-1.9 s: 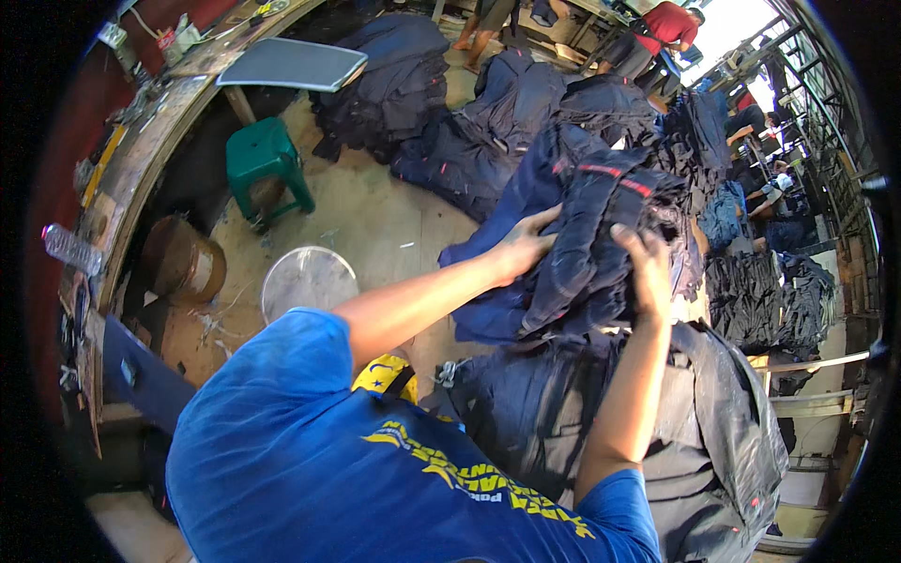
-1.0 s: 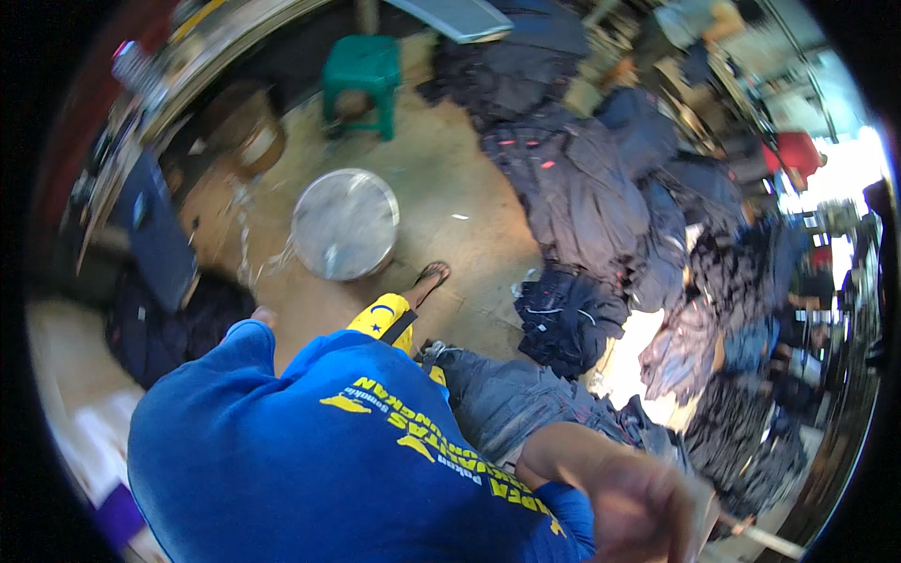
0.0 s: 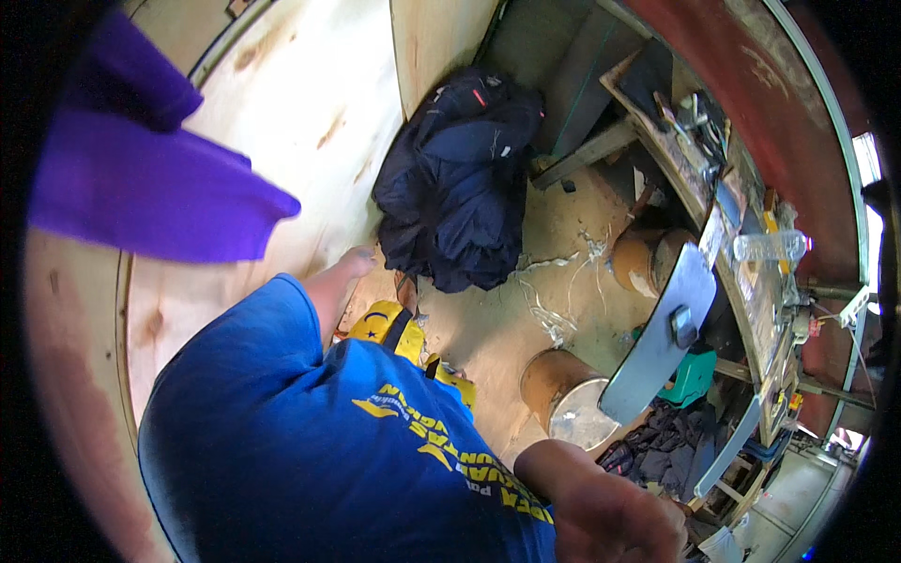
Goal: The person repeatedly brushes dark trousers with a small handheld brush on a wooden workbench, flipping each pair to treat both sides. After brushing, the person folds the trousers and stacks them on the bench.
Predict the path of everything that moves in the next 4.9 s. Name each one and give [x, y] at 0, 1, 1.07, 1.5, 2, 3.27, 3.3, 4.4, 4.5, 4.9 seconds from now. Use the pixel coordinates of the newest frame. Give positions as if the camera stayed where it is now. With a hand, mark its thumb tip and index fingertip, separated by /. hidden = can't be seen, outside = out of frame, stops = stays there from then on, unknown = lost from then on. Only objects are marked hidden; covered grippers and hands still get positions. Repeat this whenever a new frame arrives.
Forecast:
bundle of dark trousers with red labels: [458, 176] [488, 212] [483, 235] [481, 257] [480, 253] [480, 240] [479, 240] [489, 256] [490, 243] [485, 270]
left hand: [377, 264]/[375, 259] [497, 209]/[502, 207] [495, 224]/[500, 226] [489, 117]/[491, 106] [473, 96]/[474, 75] [496, 164]/[501, 156] [495, 138]/[496, 122] [485, 159]/[491, 156] [488, 212]/[505, 216] [461, 102]/[469, 90]
right hand: outside [588, 216]/[559, 216] [581, 213]/[553, 212] [560, 234]/[532, 229] [519, 255]/[521, 244] [525, 235]/[524, 231] [525, 241]/[523, 237] [535, 260]/[526, 260] [542, 243]/[530, 245] [514, 286]/[522, 283]

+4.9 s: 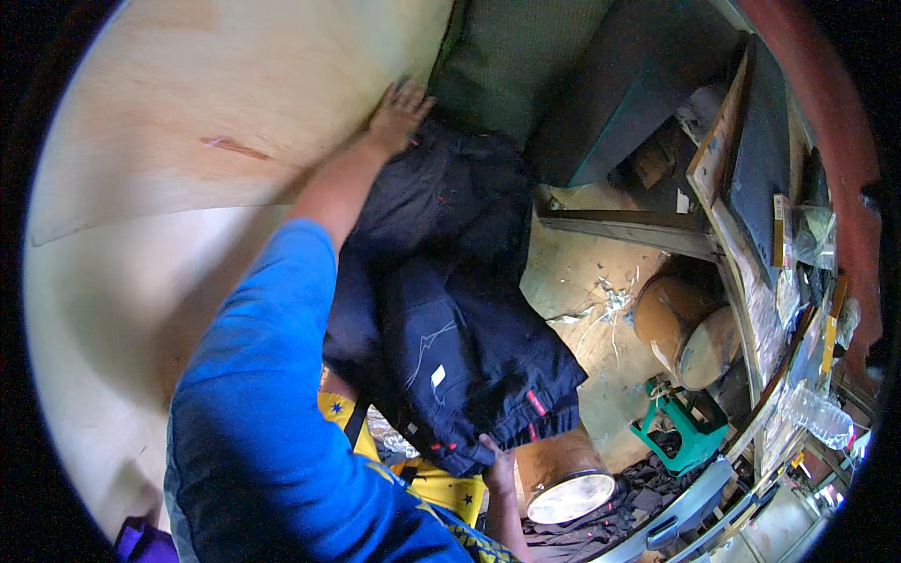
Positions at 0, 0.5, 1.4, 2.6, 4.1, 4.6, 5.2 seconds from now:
bundle of dark trousers with red labels: [465, 359] [460, 344] [449, 367] outside [574, 531] stops
left hand: [415, 133]/[428, 107] [445, 382]/[452, 382] [404, 345]/[414, 307] outside [601, 502]/[600, 491] [519, 529]/[521, 516] [386, 481]/[384, 470]
right hand: [480, 437]/[496, 417] [487, 411]/[491, 392] [476, 406]/[488, 387] outside/[470, 562] outside outside [472, 557]/[487, 545]

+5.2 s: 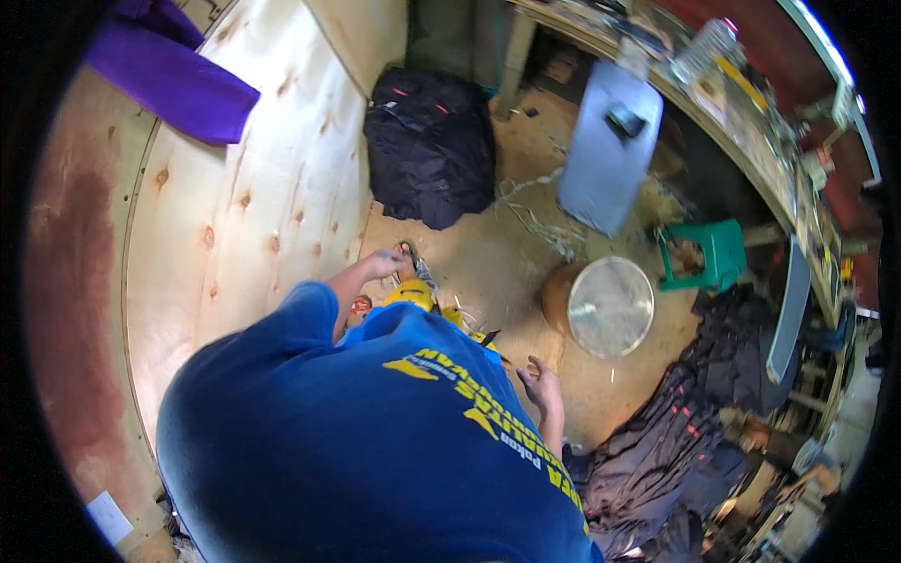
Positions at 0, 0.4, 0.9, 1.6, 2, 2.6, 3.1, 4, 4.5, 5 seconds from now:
bundle of dark trousers with red labels: [429, 148] [429, 148] [429, 148] [446, 182] [443, 183] [442, 178] [447, 191] [452, 190] [457, 187] [469, 195]
left hand: [406, 266]/[404, 265] [349, 224]/[348, 221] [403, 143]/[414, 127] [409, 99]/[412, 83] [424, 131]/[434, 130] [425, 125]/[428, 125] [408, 106]/[416, 104] [440, 132]/[448, 132] [444, 119]/[445, 119] [405, 118]/[396, 108]
right hand: [519, 370]/[534, 358] [459, 240]/[473, 233] [462, 153]/[463, 154] [459, 143]/[464, 143] [440, 127]/[439, 135] [444, 139]/[451, 148] [453, 145]/[458, 155] [457, 147]/[462, 151] [469, 144]/[473, 156] [459, 159]/[472, 167]

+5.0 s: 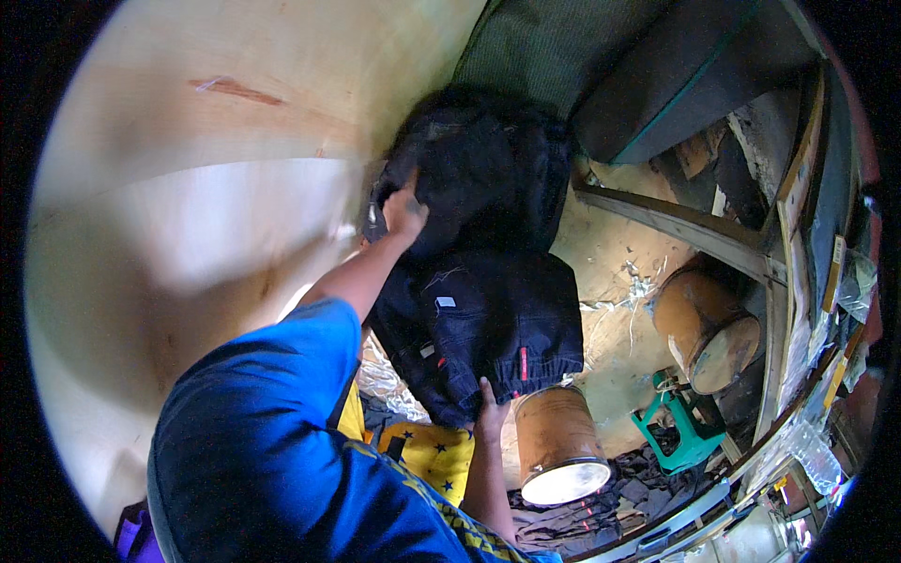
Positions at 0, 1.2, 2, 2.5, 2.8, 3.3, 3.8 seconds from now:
bundle of dark trousers with red labels: [486, 331] [482, 329] [484, 320] [504, 364] [508, 458] [467, 529] outside
left hand: [428, 207]/[417, 173] [428, 209]/[421, 177] [444, 157]/[423, 134] [458, 350]/[473, 328] [452, 447]/[493, 432] [448, 515]/[479, 527] [474, 552]/[489, 561]
right hand: [483, 378]/[499, 367] [501, 372]/[515, 358] [501, 374]/[511, 360] [518, 408]/[530, 385] [494, 494]/[512, 468] [450, 539]/[458, 526] outside/[465, 561]

